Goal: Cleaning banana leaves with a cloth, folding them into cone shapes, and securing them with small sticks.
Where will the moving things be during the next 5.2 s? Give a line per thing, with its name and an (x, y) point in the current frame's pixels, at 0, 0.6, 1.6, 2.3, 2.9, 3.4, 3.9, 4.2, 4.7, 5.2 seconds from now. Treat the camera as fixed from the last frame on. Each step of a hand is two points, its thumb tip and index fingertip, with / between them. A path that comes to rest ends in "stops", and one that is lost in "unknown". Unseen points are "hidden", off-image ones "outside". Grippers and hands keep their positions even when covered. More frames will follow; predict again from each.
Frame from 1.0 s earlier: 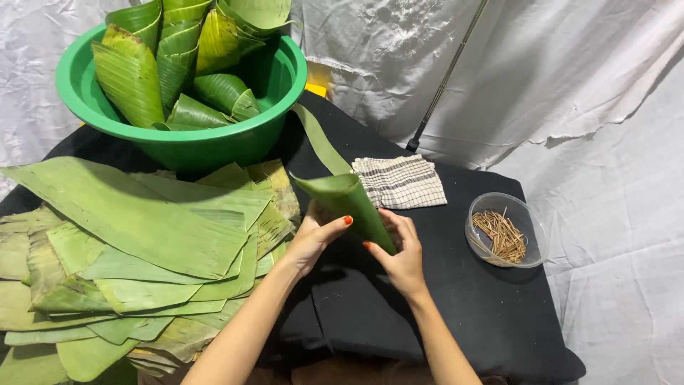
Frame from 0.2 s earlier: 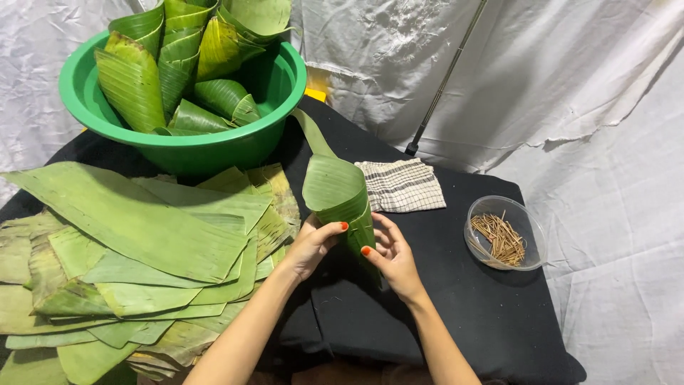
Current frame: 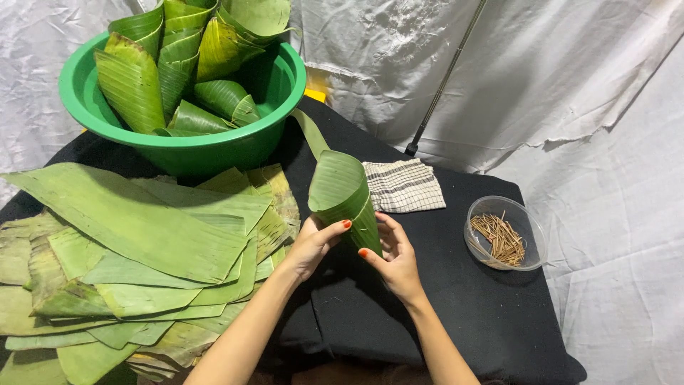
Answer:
rolled banana leaf cone: (348, 205) (352, 210) (341, 205) (347, 211) (345, 203) (348, 205) (364, 201) (355, 208) (334, 202) (343, 210)
left hand: (353, 223)/(337, 199) (350, 223)/(337, 200) (344, 211)/(334, 201) (355, 217)/(332, 193) (350, 212)/(320, 190) (340, 206)/(322, 182) (343, 214)/(340, 206) (338, 207)/(336, 203) (332, 202)/(320, 196) (336, 214)/(320, 191)
right hand: (357, 251)/(375, 213) (358, 249)/(369, 217) (358, 249)/(372, 218) (358, 251)/(376, 215) (364, 245)/(374, 216) (378, 238)/(384, 215) (411, 225)/(418, 215) (402, 234)/(417, 234) (396, 250)/(406, 247) (381, 253)/(367, 229)

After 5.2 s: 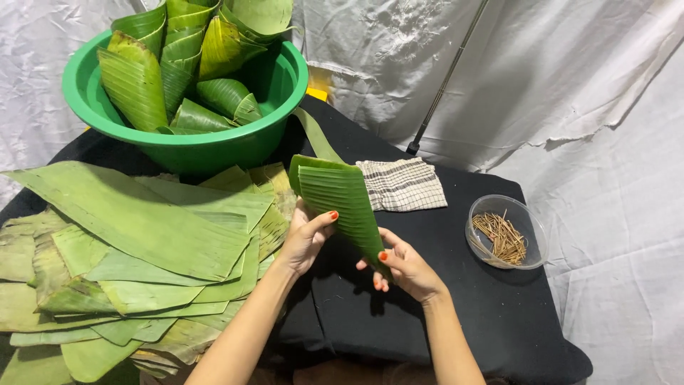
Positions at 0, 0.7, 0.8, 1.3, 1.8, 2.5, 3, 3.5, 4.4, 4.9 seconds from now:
rolled banana leaf cone: (344, 209) (339, 200) (338, 199) (352, 203) (360, 202) (349, 200) (351, 198) (350, 209) (349, 211) (362, 210)
left hand: (338, 213)/(322, 190) (350, 214)/(335, 190) (350, 215)/(334, 193) (348, 216)/(336, 188) (353, 220)/(337, 185) (356, 223)/(341, 196) (349, 217)/(342, 200) (357, 220)/(342, 198) (349, 216)/(345, 198) (351, 221)/(341, 192)
right hand: (382, 252)/(369, 228) (365, 249)/(371, 220) (364, 250)/(369, 222) (359, 252)/(372, 216) (356, 251)/(380, 215) (354, 251)/(371, 220) (360, 247)/(378, 215) (353, 253)/(375, 213) (357, 252)/(370, 215) (362, 246)/(392, 203)

